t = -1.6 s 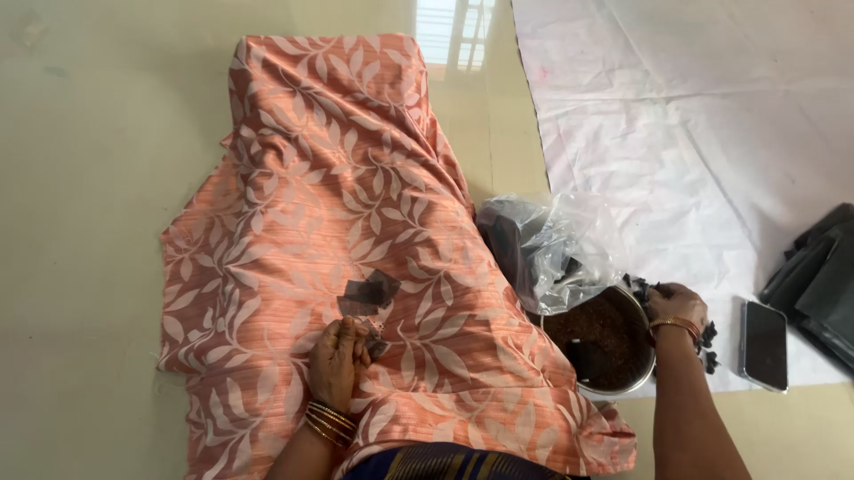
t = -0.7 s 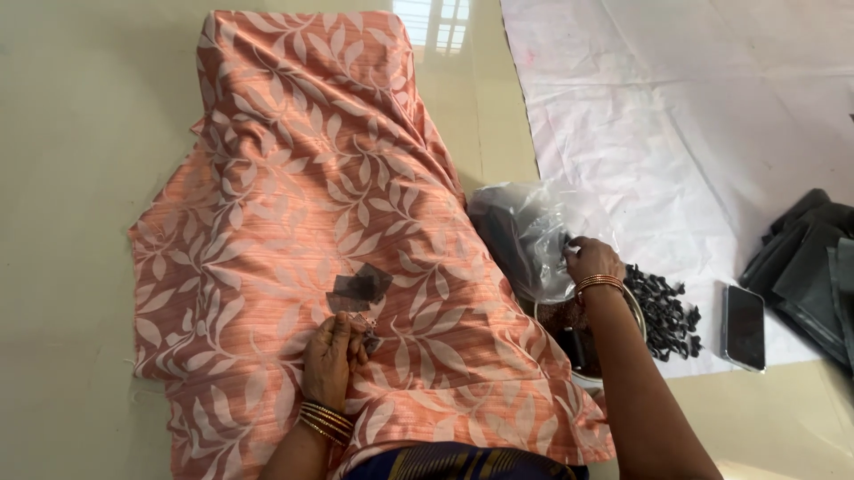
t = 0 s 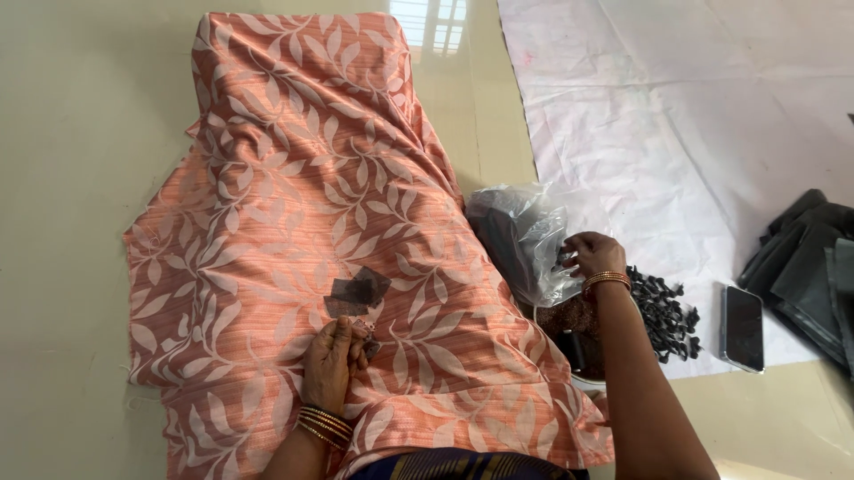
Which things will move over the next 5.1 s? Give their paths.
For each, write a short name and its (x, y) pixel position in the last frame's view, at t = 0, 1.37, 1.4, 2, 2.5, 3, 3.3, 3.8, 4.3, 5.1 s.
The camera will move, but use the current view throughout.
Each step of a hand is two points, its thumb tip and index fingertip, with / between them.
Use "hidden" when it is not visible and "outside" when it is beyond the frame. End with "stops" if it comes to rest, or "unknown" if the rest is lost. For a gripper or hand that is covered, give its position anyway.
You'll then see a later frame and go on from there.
small black mesh square: (368, 347) (362, 337) (375, 339) (374, 332) (381, 339) (378, 332) (389, 334) (387, 327) (384, 331) (391, 328)
left hand: (342, 318)/(362, 338) (364, 321)/(384, 332) (368, 323)/(389, 331) (376, 322)/(386, 319) (381, 335)/(391, 324) (380, 339)/(387, 317) (389, 339)/(396, 317) (388, 334)/(396, 315) stops
right hand: (575, 238)/(571, 235) (521, 249)/(514, 251) (502, 256)/(495, 259) (547, 272)/(553, 275) (552, 303)/(577, 289) (573, 291)/(582, 289) (558, 299)/(572, 292) (581, 275)/(584, 271) (397, 327)/(396, 320) (405, 311)/(398, 302)

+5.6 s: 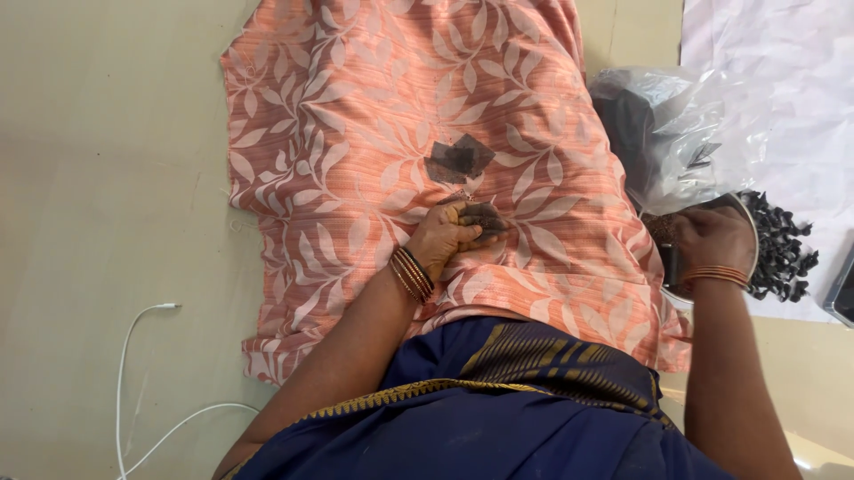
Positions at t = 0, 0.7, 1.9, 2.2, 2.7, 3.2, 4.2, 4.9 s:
small black mesh square: (482, 220) (483, 219) (484, 215) (485, 215) (487, 212) (487, 202) (488, 210) (493, 207)
left hand: (480, 226)/(493, 214) (482, 224)/(494, 210) (483, 220)/(494, 205) (485, 222)/(497, 208) (485, 218)/(481, 206) (478, 203)/(480, 194) (482, 203)/(479, 205) (493, 224)/(488, 207)
right hand: (679, 221)/(689, 217) (705, 214)/(709, 216) (516, 220)/(502, 204) (508, 225)/(505, 216) (503, 223)/(500, 213) (506, 211)/(505, 201) (501, 216)/(500, 207) (503, 209)/(513, 190)

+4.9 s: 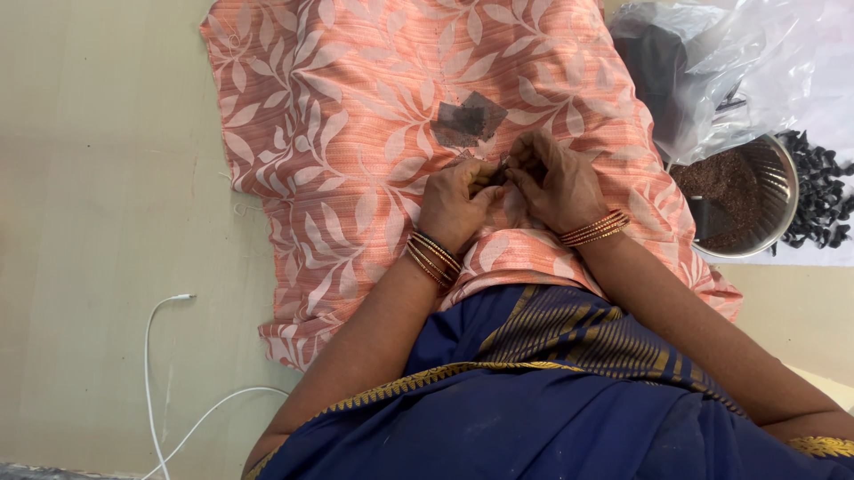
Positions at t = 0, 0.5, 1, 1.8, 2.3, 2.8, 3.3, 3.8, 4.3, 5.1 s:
left hand: (501, 189)/(495, 170) (490, 186)/(495, 170) (490, 185)/(491, 171) (491, 178)/(490, 155) (486, 175)/(481, 149) (491, 173)/(481, 159) (489, 167)/(490, 156) (487, 167)/(479, 148) (486, 169)/(478, 162) (495, 174)/(481, 162)
right hand: (511, 172)/(520, 150) (509, 174)/(510, 161) (508, 178)/(512, 166) (511, 174)/(516, 162) (512, 171)/(517, 160) (515, 167)/(521, 155) (507, 175)/(513, 161) (510, 173)/(515, 129) (510, 170)/(502, 152) (514, 166)/(508, 151)

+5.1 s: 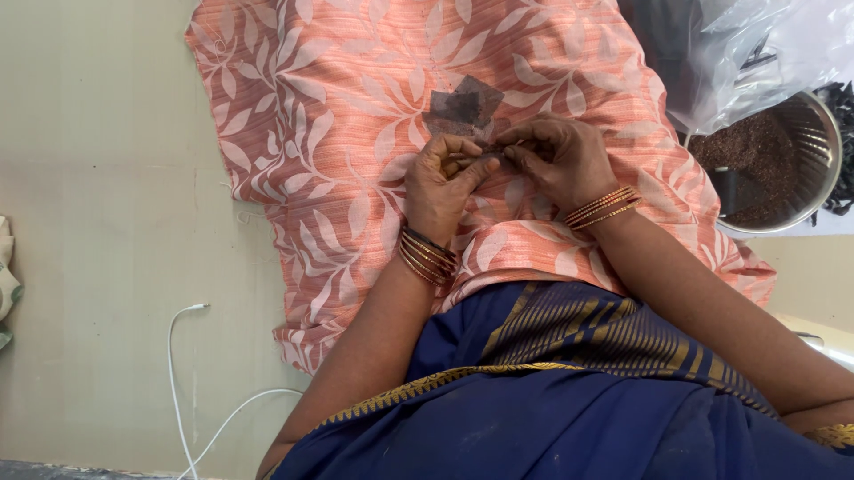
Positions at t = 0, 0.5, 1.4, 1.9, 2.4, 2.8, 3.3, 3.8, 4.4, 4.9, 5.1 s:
left hand: (491, 164)/(475, 153) (483, 160)/(464, 138) (482, 162)/(472, 139) (489, 166)/(485, 156) (490, 171)/(490, 159) (485, 170)/(488, 157) (485, 169)/(487, 157) (484, 174)/(479, 169) (487, 172)/(479, 151) (480, 165)/(482, 161) (470, 159)/(471, 153)
right hand: (509, 154)/(501, 140) (510, 154)/(503, 139) (512, 159)/(500, 146) (512, 158)/(500, 145) (513, 156)/(500, 146) (533, 170)/(489, 145) (505, 164)/(499, 153) (522, 142)/(512, 132) (509, 142)/(506, 136) stops

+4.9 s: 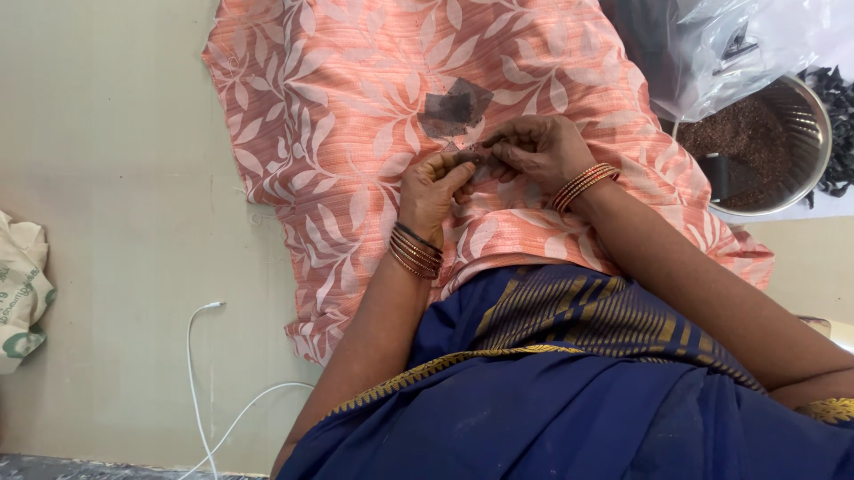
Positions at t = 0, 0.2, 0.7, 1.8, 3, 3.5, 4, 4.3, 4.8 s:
small black mesh square: (478, 157) (476, 158) (474, 156) (470, 164) (473, 175) stops
left hand: (472, 167)/(474, 163) (461, 161)/(463, 155) (416, 139)/(460, 153) (461, 171)/(469, 159) (470, 177)/(472, 169) (474, 183)/(480, 172) (476, 184)/(461, 176) (465, 193)/(449, 169) (478, 184)/(475, 174)
right hand: (491, 149)/(485, 145) (496, 146)/(487, 143) (499, 145)/(490, 141) (486, 158)/(484, 157) (494, 181)/(483, 166) (491, 180)/(488, 168) (489, 181)/(487, 172) (495, 171)/(492, 160) (491, 173)/(491, 167)

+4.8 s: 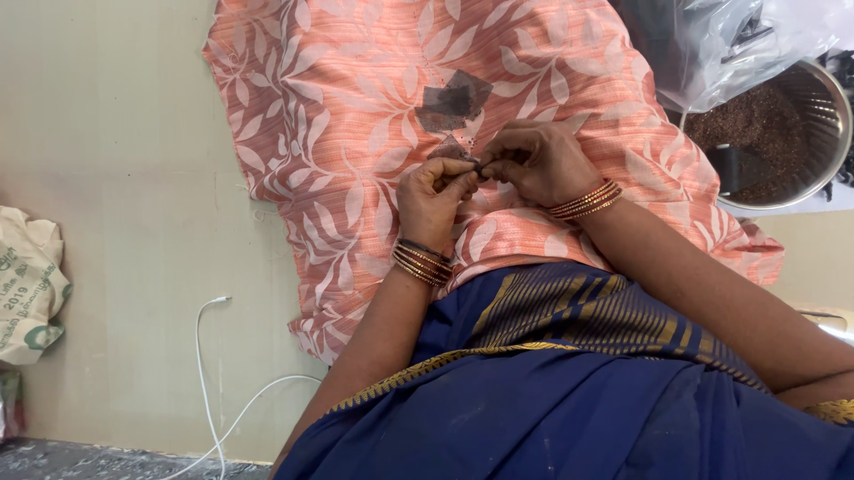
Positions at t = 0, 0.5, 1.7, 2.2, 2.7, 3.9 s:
left hand: (477, 177)/(474, 167) (482, 182)/(481, 170) (483, 179)/(483, 169) (481, 177)/(481, 168) (471, 161)/(467, 165) (468, 149)/(466, 158)
right hand: (490, 166)/(490, 159) (486, 171)/(495, 147) (484, 172)/(505, 132) (483, 172)/(513, 127) (481, 180)/(477, 163) (479, 188)/(479, 155)

